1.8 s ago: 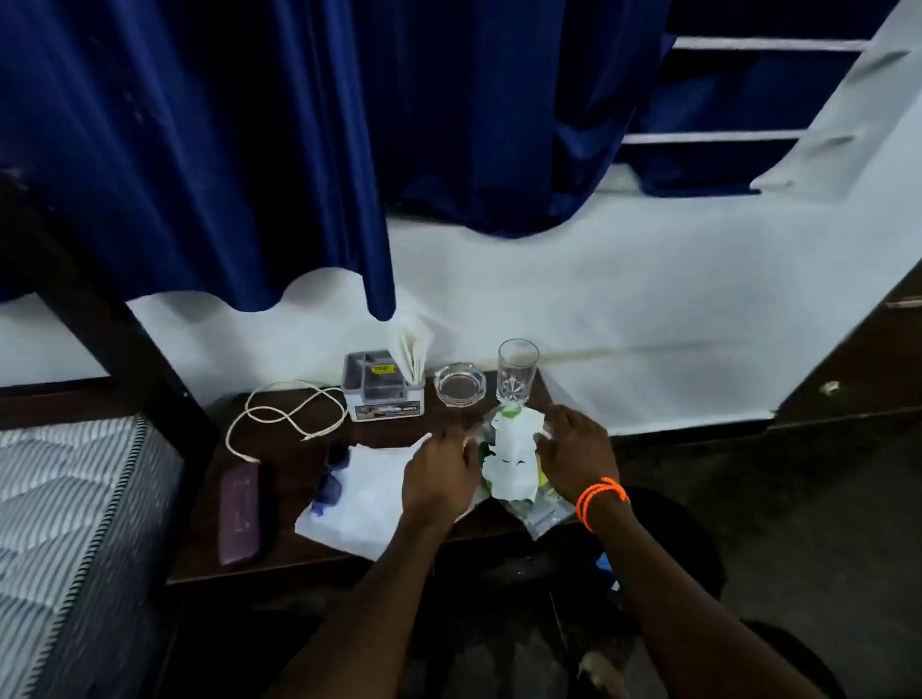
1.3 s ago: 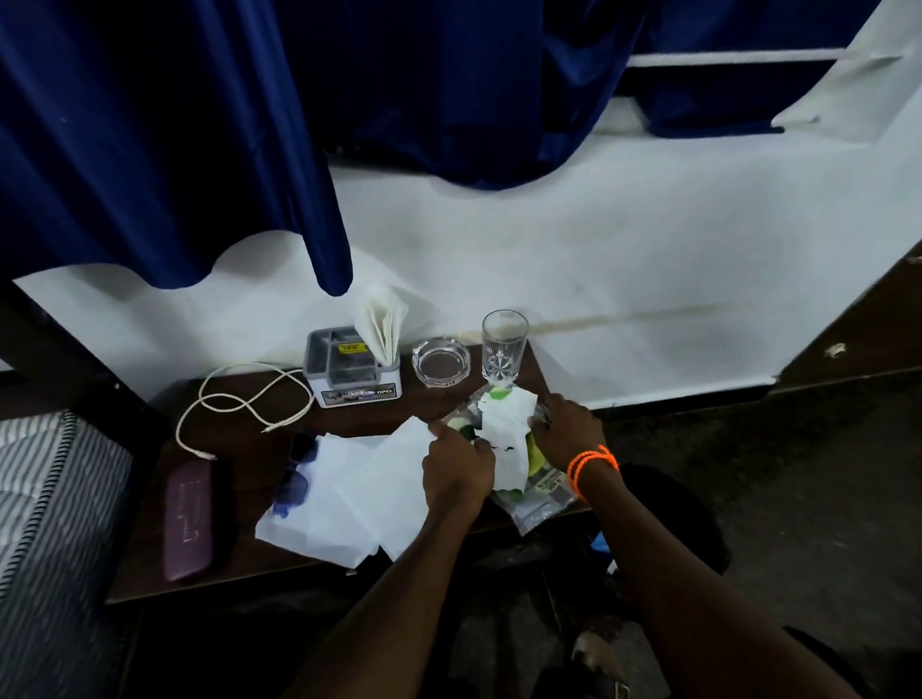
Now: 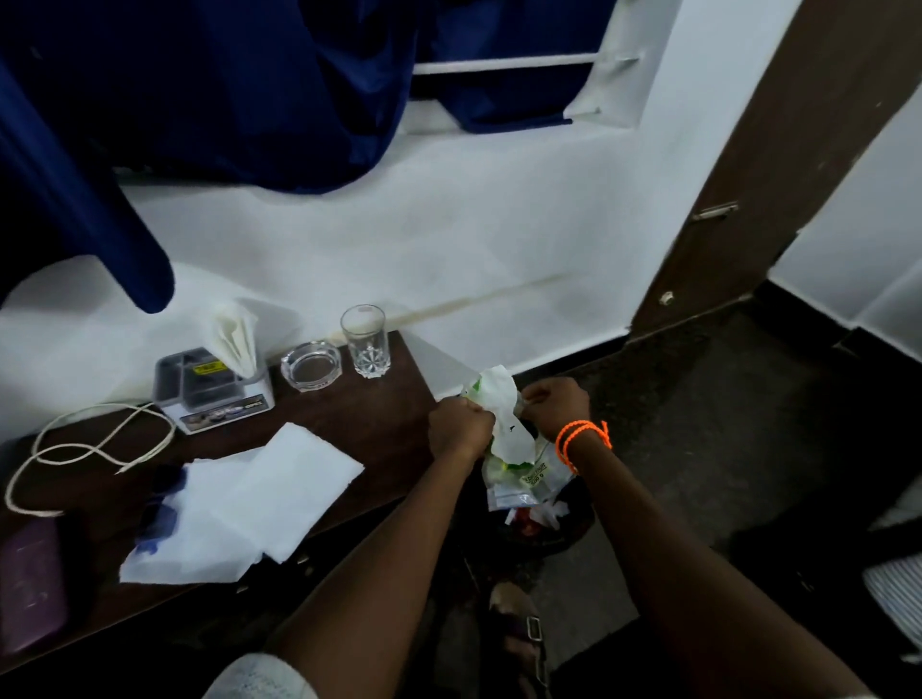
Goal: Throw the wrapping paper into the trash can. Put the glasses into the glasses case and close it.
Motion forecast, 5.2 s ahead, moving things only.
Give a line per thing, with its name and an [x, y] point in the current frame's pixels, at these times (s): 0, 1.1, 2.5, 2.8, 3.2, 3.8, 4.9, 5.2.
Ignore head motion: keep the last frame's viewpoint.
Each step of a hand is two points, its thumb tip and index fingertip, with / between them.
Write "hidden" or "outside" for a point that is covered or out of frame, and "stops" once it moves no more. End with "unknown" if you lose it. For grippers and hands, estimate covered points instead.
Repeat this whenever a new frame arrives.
plastic wrapper with white paper: [510, 440] [535, 482] [531, 471] [531, 471] [531, 471] hidden hidden hidden
purple glasses case: [30, 582] [30, 582] [30, 582] [30, 582] [26, 577] [20, 568] outside outside
left hand: [492, 419]/[489, 418] [528, 470]/[524, 473] [317, 411]/[324, 419] [148, 456]/[169, 457] [23, 529]/[49, 524] [45, 564]/[10, 578] outside outside
right hand: [517, 409]/[522, 405] [543, 464]/[539, 462] [331, 408]/[328, 394] [189, 457]/[182, 449] [81, 521]/[65, 527] [98, 547]/[79, 545] outside outside

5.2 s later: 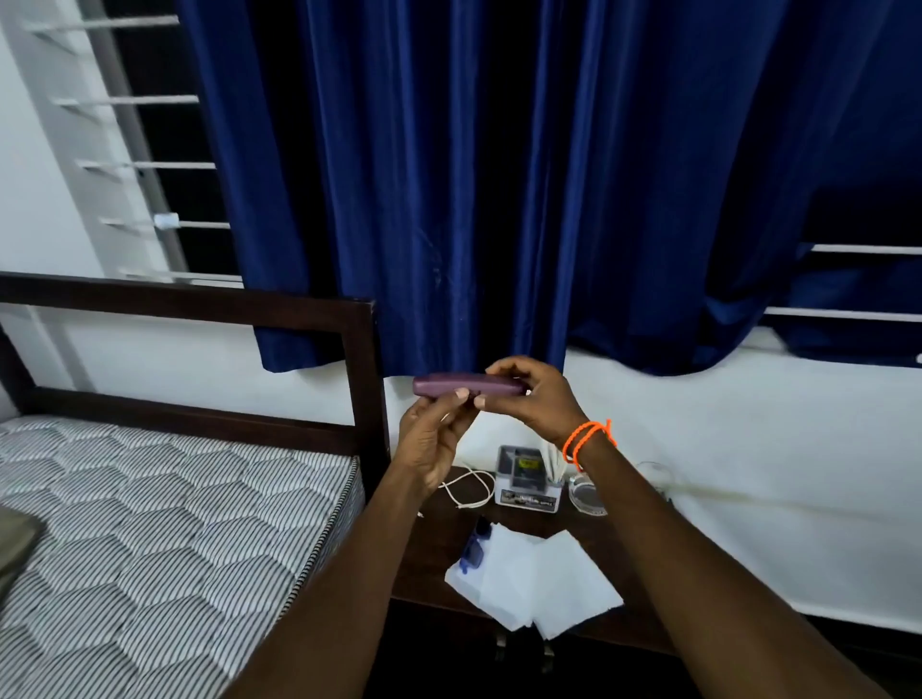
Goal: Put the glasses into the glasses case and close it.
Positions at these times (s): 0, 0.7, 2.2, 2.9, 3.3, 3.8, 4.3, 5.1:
purple glasses case: [470, 386] [459, 375] [439, 373] [440, 390] [422, 418] [420, 445] [414, 448] [407, 448]
blue sunglasses: [475, 545] [475, 545] [475, 545] [475, 545] [475, 545] [475, 545] [472, 551] [469, 522]
left hand: [467, 395]/[463, 385] [457, 384]/[453, 374] [434, 387]/[428, 366] [426, 414]/[408, 380] [411, 441]/[395, 414] [413, 469]/[395, 446] [407, 473]/[391, 448] [400, 470]/[384, 448]
right hand: [478, 404]/[489, 377] [475, 386]/[484, 374] [455, 337]/[454, 347] [474, 348]/[480, 367] [497, 447]/[482, 445] [490, 533]/[475, 526] [486, 533]/[465, 532] [494, 512]/[478, 510]

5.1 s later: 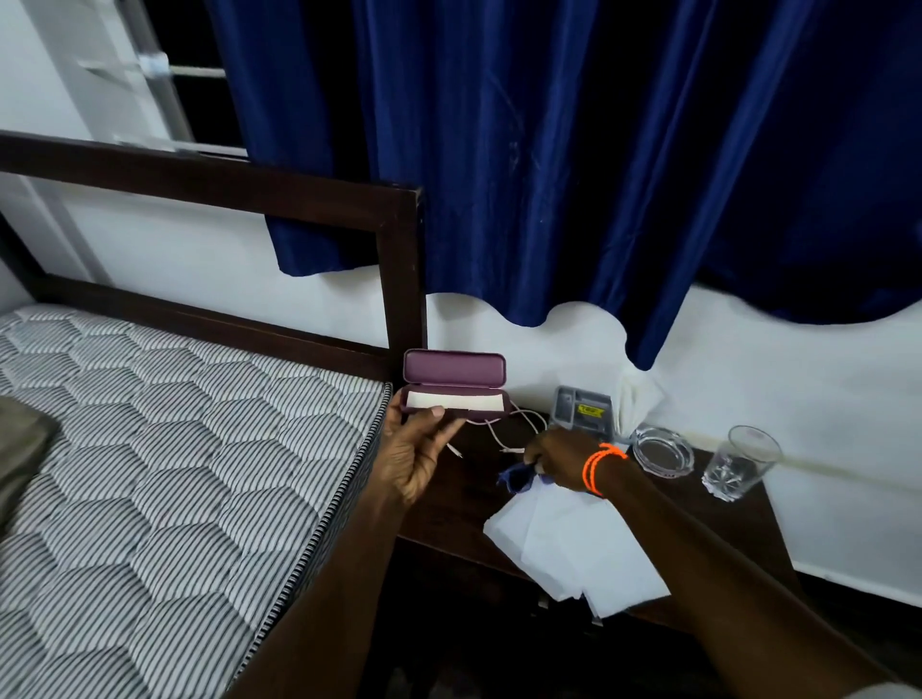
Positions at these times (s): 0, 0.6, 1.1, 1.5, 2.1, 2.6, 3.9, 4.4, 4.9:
purple glasses case: [455, 389] [468, 365] [501, 363] [517, 354] [528, 346] [530, 318] [542, 331] [535, 339] [521, 367]
blue sunglasses: [519, 474] [568, 372] [537, 336] [525, 346] [530, 351] [536, 332] hidden hidden hidden
left hand: [445, 414]/[425, 385] [459, 393]/[432, 364] [491, 388]/[456, 346] [505, 379]/[469, 335] [516, 371]/[478, 327] [515, 355]/[477, 311] [510, 316]/[501, 315] [518, 337]/[500, 332] [490, 363]/[491, 369]
right hand: [550, 467]/[530, 461] [580, 359]/[564, 362] [545, 317]/[523, 317] [537, 326]/[518, 327] [540, 336]/[521, 321] [588, 251]/[598, 279] [567, 313]/[583, 309] [562, 324]/[577, 320] [554, 347]/[574, 346]

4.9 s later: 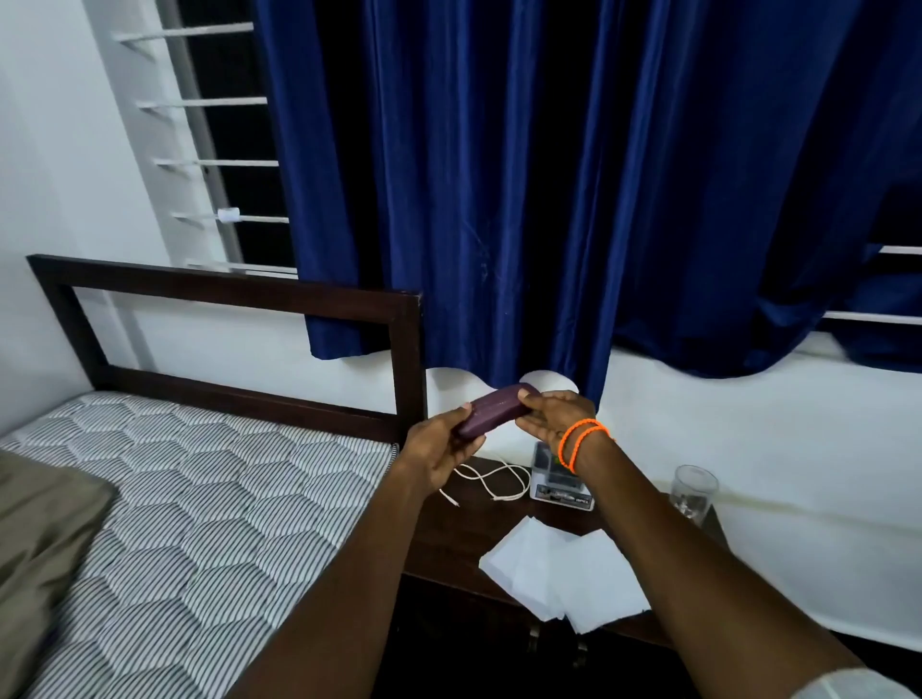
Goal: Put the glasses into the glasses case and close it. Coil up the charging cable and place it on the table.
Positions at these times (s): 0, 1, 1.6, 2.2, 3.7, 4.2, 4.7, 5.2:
purple glasses case: [494, 411] [432, 520] [435, 528] hidden [435, 531] stops
white charging cable: [490, 478] [490, 478] [490, 478] [484, 466] [484, 442] [483, 333] [544, 282] [598, 277]
left hand: [473, 410]/[475, 416] [437, 543]/[416, 538] [450, 528]/[424, 536] [479, 482]/[480, 482] [464, 423]/[469, 424] [435, 320]/[446, 325] [459, 203]/[465, 209] [559, 218]/[567, 230]
right hand: [518, 398]/[533, 397] [446, 509]/[453, 507] [451, 512]/[465, 521] [497, 481]/[494, 486] [503, 461]/[498, 461] [506, 361]/[502, 364] [551, 295]/[552, 283] [619, 210]/[618, 212]

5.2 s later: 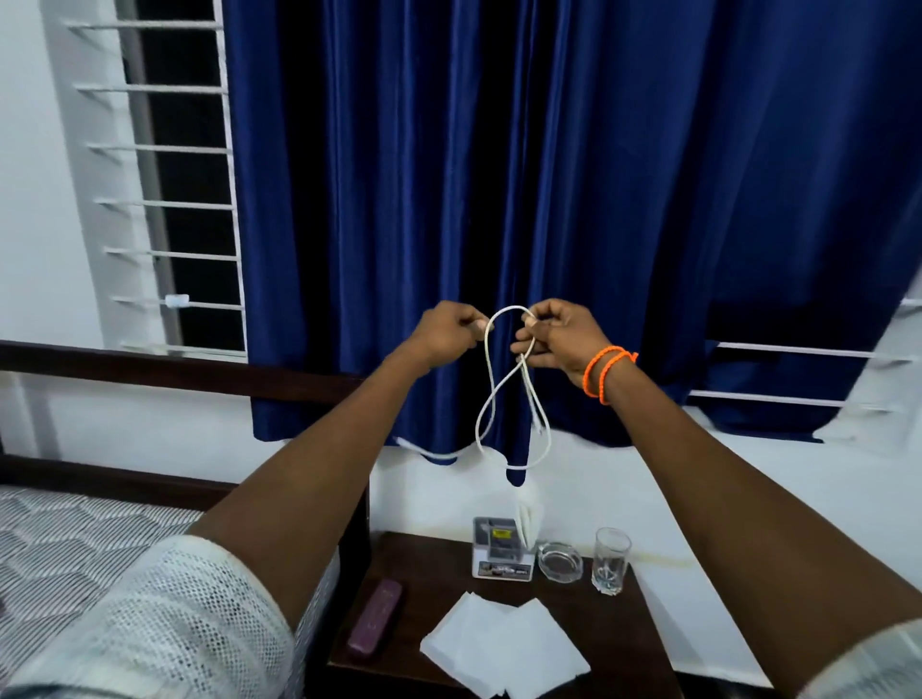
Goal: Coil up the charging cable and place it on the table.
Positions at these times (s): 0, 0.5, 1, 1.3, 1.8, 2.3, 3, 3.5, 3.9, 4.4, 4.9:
white charging cable: [514, 368] [531, 370] [495, 366] [500, 360] [475, 357] [505, 368] [576, 372] [583, 387] [612, 372] [570, 377] [579, 370]
left hand: [482, 324]/[489, 333] [507, 308]/[510, 311] [466, 283]/[474, 292] [428, 288]/[436, 299] [436, 283]/[445, 290] [517, 302]/[518, 307] [556, 355]/[556, 358] [565, 312]/[569, 319] [545, 355]/[543, 361] [549, 299]/[555, 309] [532, 304]/[555, 323]
right hand: [525, 320]/[524, 321] [527, 331]/[526, 329] [535, 415]/[537, 407] [575, 388]/[571, 380] [600, 422]/[584, 416] [535, 326]/[538, 315] [582, 303]/[576, 311] [577, 321]/[576, 311] [629, 312]/[619, 312] [584, 319]/[563, 337] [584, 309]/[573, 316]

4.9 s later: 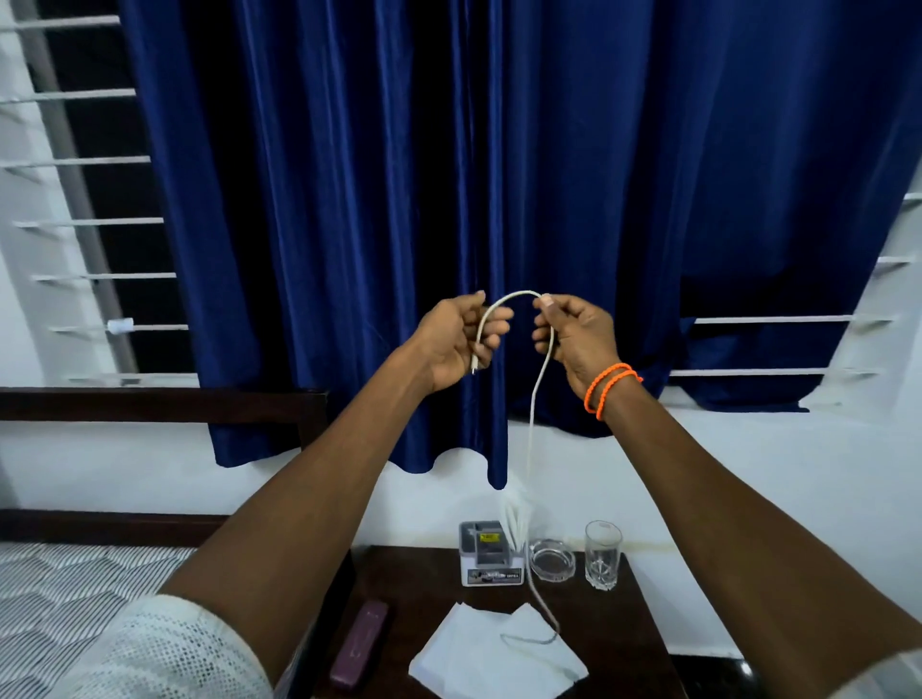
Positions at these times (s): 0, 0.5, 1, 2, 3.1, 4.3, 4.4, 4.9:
white charging cable: [543, 368] [516, 388] [486, 356] [500, 334] [509, 336] [464, 334] [470, 338] [494, 346]
left hand: [486, 300]/[512, 319] [501, 291]/[508, 287] [474, 325]/[486, 297] [494, 306]/[522, 316] [503, 335]/[516, 347] [462, 310]/[470, 322] [473, 325]/[475, 343] [493, 332]/[508, 350]
right hand: [542, 300]/[533, 309] [487, 351]/[489, 374] [492, 367]/[494, 374] [517, 321]/[506, 329] [524, 316]/[526, 317] [482, 358]/[482, 366] [488, 348]/[487, 351] [514, 307]/[516, 300]

